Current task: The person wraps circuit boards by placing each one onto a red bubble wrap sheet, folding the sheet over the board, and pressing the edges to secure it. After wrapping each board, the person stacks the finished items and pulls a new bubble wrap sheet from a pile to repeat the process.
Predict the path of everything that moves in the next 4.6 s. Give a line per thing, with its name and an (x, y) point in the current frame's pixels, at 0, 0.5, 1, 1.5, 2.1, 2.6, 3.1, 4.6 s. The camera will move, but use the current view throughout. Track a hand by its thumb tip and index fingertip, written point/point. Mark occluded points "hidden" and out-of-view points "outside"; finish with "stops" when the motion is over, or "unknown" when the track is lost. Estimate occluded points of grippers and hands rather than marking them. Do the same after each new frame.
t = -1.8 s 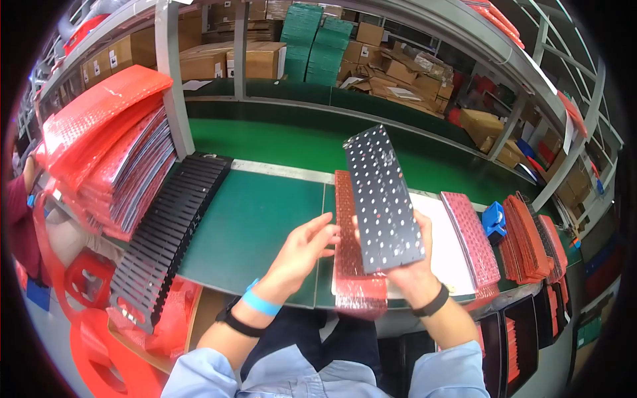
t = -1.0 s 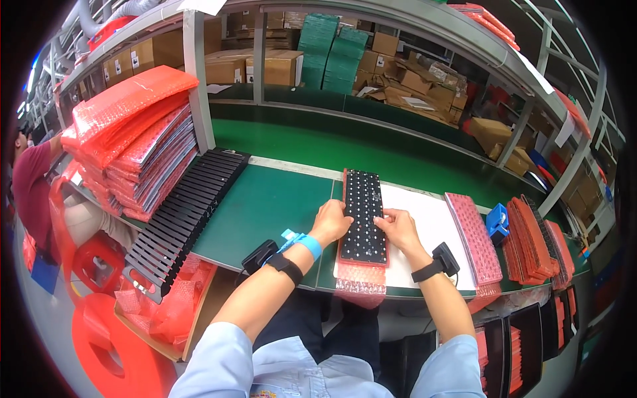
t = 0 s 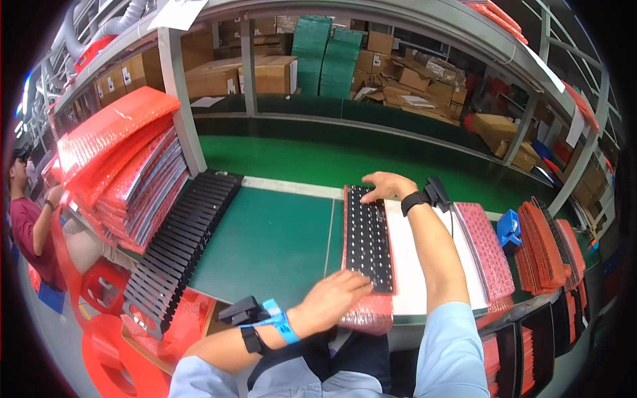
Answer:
red bubble-wrapped bundle of boards: (369, 242) (371, 233) (370, 224) (366, 235) stops
long red bubble wrap strip: (367, 312) (371, 315) (361, 289) (358, 313) stops
left hand: (356, 300)/(369, 286) (364, 307)/(370, 289) (386, 329)/(396, 304) (377, 348)/(393, 324) (343, 224)/(345, 222) (353, 211)/(348, 182) (355, 235)/(360, 212) (355, 233)/(356, 220)
right hand: (365, 201)/(366, 182) (372, 192)/(370, 175) (374, 248)/(370, 233) (351, 287)/(353, 258) (396, 228)/(389, 225) (382, 217)/(389, 199) unknown

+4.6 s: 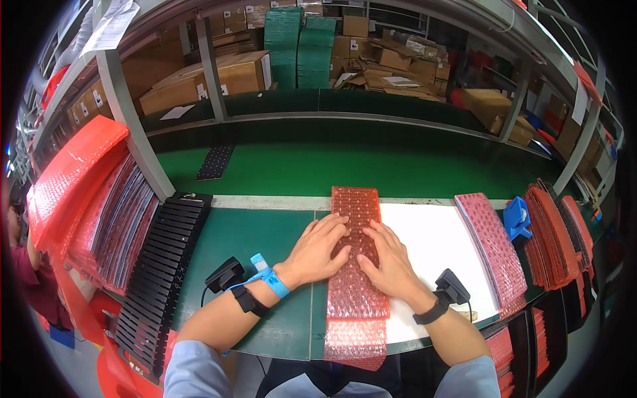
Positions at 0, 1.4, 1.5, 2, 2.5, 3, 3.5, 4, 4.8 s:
red bubble-wrapped bundle of boards: (356, 251) (356, 251) (356, 251) (356, 251) (356, 251) (356, 251) (360, 256) (368, 228) (356, 253)
black circuit board: (216, 161) (264, 140) (282, 140) (361, 259) (353, 274) (349, 273) (356, 266) (368, 253) hidden
left hand: (346, 249)/(345, 233) (258, 160)/(230, 155) (273, 162)/(244, 157) (355, 270)/(319, 228) (351, 286)/(336, 268) (349, 289)/(334, 266) (353, 324)/(372, 301) (356, 324)/(375, 301) (362, 370)/(374, 358)
right hand: (361, 258)/(368, 229) (367, 239)/(374, 212) (373, 231)/(380, 207) (386, 209)/(385, 202) (377, 232)/(382, 225) (376, 236)/(386, 223) (357, 194)/(358, 180) (377, 166)/(367, 140) (362, 302)/(354, 276)

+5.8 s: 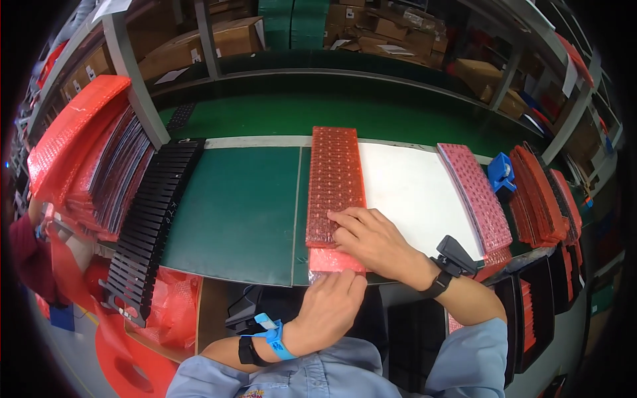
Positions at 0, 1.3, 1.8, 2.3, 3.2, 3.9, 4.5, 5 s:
red bubble-wrapped bundle of boards: (335, 186) (337, 167) stops
small knife with tan handle: hidden (386, 242) (433, 249) stops
long red bubble wrap strip: (335, 265) (346, 261) (349, 286) (360, 308) stops
left hand: (353, 297)/(356, 288) (366, 303)/(371, 268) (354, 310)/(368, 300) (345, 212)/(333, 201) (340, 206)/(325, 206) (340, 205)/(328, 204) (344, 209)/(331, 206) (346, 206)/(330, 205)
right hand: (345, 243)/(345, 234) (388, 244)/(380, 239) (380, 251)/(377, 238) (364, 207)/(369, 206) (515, 171)/(509, 175) (375, 224)/(383, 217) (357, 187)/(362, 166) (349, 154)/(369, 152)

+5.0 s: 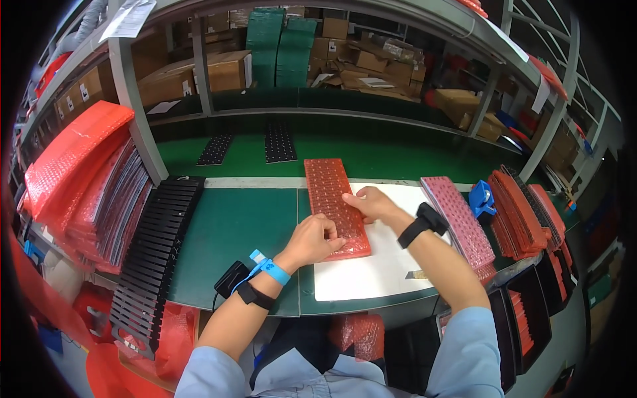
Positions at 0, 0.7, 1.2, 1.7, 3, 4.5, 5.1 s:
red bubble-wrapped bundle of boards: (335, 207) (375, 177) (412, 175) (423, 191) (462, 193) (532, 188) (522, 210)
black circuit board: (280, 143) (280, 143) (318, 130) (266, 196) (241, 226) stops
black circuit board: (216, 149) (216, 149) (216, 149) (216, 149) (221, 134) (174, 211) (172, 199)
left hand: (344, 241)/(329, 241) (302, 135)/(282, 125) (316, 149)/(288, 133) (248, 231)/(225, 199) (211, 158)/(196, 138) (169, 243)/(154, 209) (319, 370)/(322, 357)
right hand: (344, 193)/(361, 190) (392, 177)/(372, 184) (423, 177)/(406, 181) (436, 192)/(418, 194) (464, 198)/(450, 203) (533, 195)/(538, 192) (517, 196)/(526, 190)

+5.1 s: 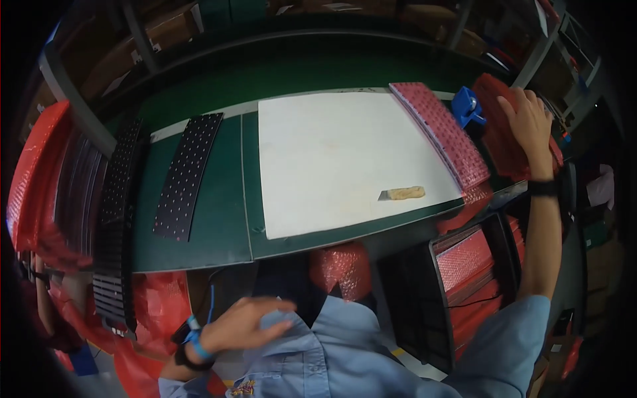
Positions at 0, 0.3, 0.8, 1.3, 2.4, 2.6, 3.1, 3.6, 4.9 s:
black circuit board: (187, 175) (187, 175) (187, 175) (187, 175) (188, 182) (171, 200) (309, 135) (301, 134) (289, 145)
long red bubble wrap strip: (340, 269) (340, 276) (388, 251) (498, 328) (268, 120) (283, 178) (319, 214) (314, 209) (330, 215)
left hand: (287, 328)/(289, 311) (315, 277)/(319, 250) (310, 284)/(314, 279) (332, 311)/(315, 282) (337, 236)/(328, 200) (336, 244)/(328, 215) (341, 258)/(345, 226) (338, 262)/(344, 233) (334, 242)/(318, 204)
right hand: (502, 104)/(512, 98) (378, 286)/(365, 274) (449, 244)/(435, 207) unknown

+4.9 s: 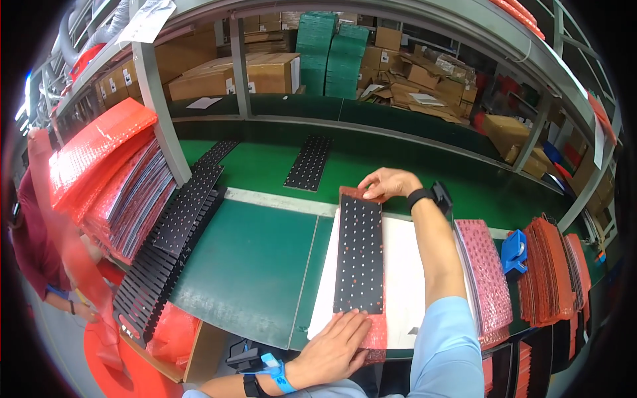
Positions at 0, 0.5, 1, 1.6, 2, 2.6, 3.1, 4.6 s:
black circuit board: (360, 254) (360, 264) (360, 277) (363, 277) (363, 277) (363, 277) (363, 277) hidden
long red bubble wrap strip: (373, 328) (346, 296) (358, 319) (359, 312) (358, 332) (359, 295) (355, 289) (369, 348)
black circuit board: (309, 162) (309, 162) (309, 162) (309, 162) (309, 162) (381, 174) (401, 196) (366, 268)
left hand: (367, 352)/(368, 319) (350, 340)/(367, 326) (347, 346)/(351, 339) (338, 364)/(337, 363) (340, 397)/outside (312, 380)/(303, 373) (319, 351)/(316, 350) (357, 347)/(370, 334)
right hand: (365, 191)/(364, 190) (398, 265)/(400, 265) (368, 332)/(367, 325) (375, 334)/(371, 316) (371, 334)/(370, 315) (375, 184)/(385, 175) (387, 205)/(400, 184) (367, 220)/(365, 201)

